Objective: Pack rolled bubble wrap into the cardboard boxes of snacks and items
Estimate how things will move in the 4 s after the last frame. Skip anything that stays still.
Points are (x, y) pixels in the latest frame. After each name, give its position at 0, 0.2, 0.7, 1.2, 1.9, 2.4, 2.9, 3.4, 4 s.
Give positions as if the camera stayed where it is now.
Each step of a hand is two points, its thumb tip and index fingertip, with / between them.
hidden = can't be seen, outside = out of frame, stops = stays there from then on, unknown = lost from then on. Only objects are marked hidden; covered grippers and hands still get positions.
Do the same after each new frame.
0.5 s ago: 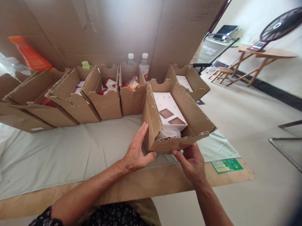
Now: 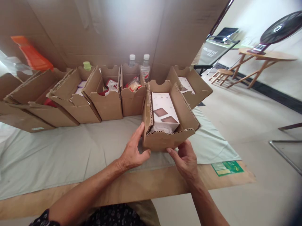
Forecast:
cardboard box with white carton: (167, 119) (172, 118) (167, 106) (161, 94) (155, 87) stops
cardboard box with rice cracker bag: (133, 92) (133, 92) (133, 92) (133, 92) (133, 92) (132, 91) (178, 155) (151, 135) (133, 120)
left hand: (147, 149)/(145, 124) (152, 152)/(151, 127) (149, 138)/(150, 122) (147, 137)/(144, 118) (150, 158)/(155, 145) (136, 191)/(144, 177) (114, 162)/(102, 138) (115, 160)/(112, 144) (108, 150)/(100, 136)
right hand: (168, 147)/(174, 136) (174, 145)/(178, 135) (171, 132)/(171, 134) (152, 130)/(153, 116) (153, 127)/(150, 119) (138, 95)/(132, 95) (244, 198)/(263, 172) (165, 163)/(168, 159) (147, 139)/(147, 139)

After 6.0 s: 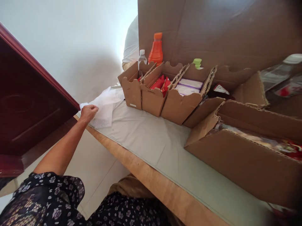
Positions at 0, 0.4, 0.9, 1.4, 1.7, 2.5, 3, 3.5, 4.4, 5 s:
bubble wrap sheet: (103, 113) (133, 134) outside (205, 224) (170, 170) (165, 160) (163, 158) (164, 166) (161, 166) (174, 199)
left hand: (97, 109)/(97, 110) (121, 133)/(116, 133) outside/(144, 222) (157, 172)/(163, 162) (163, 133)/(166, 119) (147, 176)/(153, 171) (147, 170)/(151, 162) (148, 176)/(153, 177) (152, 162)/(154, 157) (171, 201)/(167, 164)

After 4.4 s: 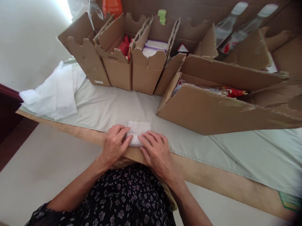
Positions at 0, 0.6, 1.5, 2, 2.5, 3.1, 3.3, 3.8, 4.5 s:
cardboard box with rice cracker bag: (219, 97) (219, 97) (219, 97) (221, 100) (232, 98) (216, 104) (236, 98) (257, 91) (188, 119)
bubble wrap sheet: (138, 134) (149, 157) (201, 133) (236, 117) (243, 117) (260, 121) (267, 123) outside (215, 130)
left hand: (129, 134)/(131, 129) (148, 159)/(142, 132) (200, 109)/(232, 86) (188, 113)/(203, 112) (182, 108)/(204, 92) (176, 119)/(173, 96) (178, 123)/(174, 95) (168, 130)/(163, 101) (145, 155)/(141, 136)
right hand: (142, 145)/(138, 139) (153, 162)/(153, 143) unknown

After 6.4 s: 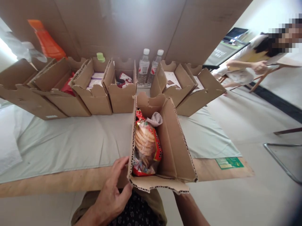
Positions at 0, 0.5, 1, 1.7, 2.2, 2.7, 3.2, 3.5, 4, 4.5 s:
cardboard box with rice cracker bag: hidden hidden (159, 137) (160, 118) (164, 114) (154, 96) (152, 88) (152, 86) (152, 85) (152, 82)
bubble wrap sheet: hidden hidden (155, 116) (153, 103) (159, 101) (154, 88) (152, 81) stops

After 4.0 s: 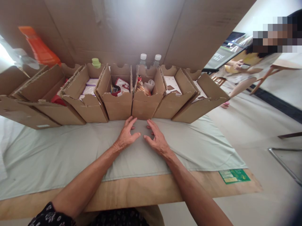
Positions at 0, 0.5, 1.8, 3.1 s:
cardboard box with rice cracker bag: (147, 93) (150, 87) stops
cardboard box with dark red pouch: (118, 93) (118, 93) (118, 93) (152, 141)
left hand: (139, 133)/(138, 118) (140, 133)/(140, 122) (114, 199)/(125, 184) (106, 194)/(114, 188)
right hand: (145, 136)/(145, 120) (145, 136)/(147, 118) (138, 116)/(136, 103) (199, 151)/(197, 141)

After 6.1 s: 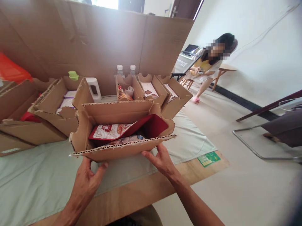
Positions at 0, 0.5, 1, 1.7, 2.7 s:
cardboard box with dark red pouch: (123, 133) (124, 132) (123, 133) (129, 132) (137, 128)
right hand: (142, 151)/(145, 139) (142, 149)/(145, 141) (143, 149)/(146, 146) (145, 147)/(146, 145) (147, 145)/(150, 146)

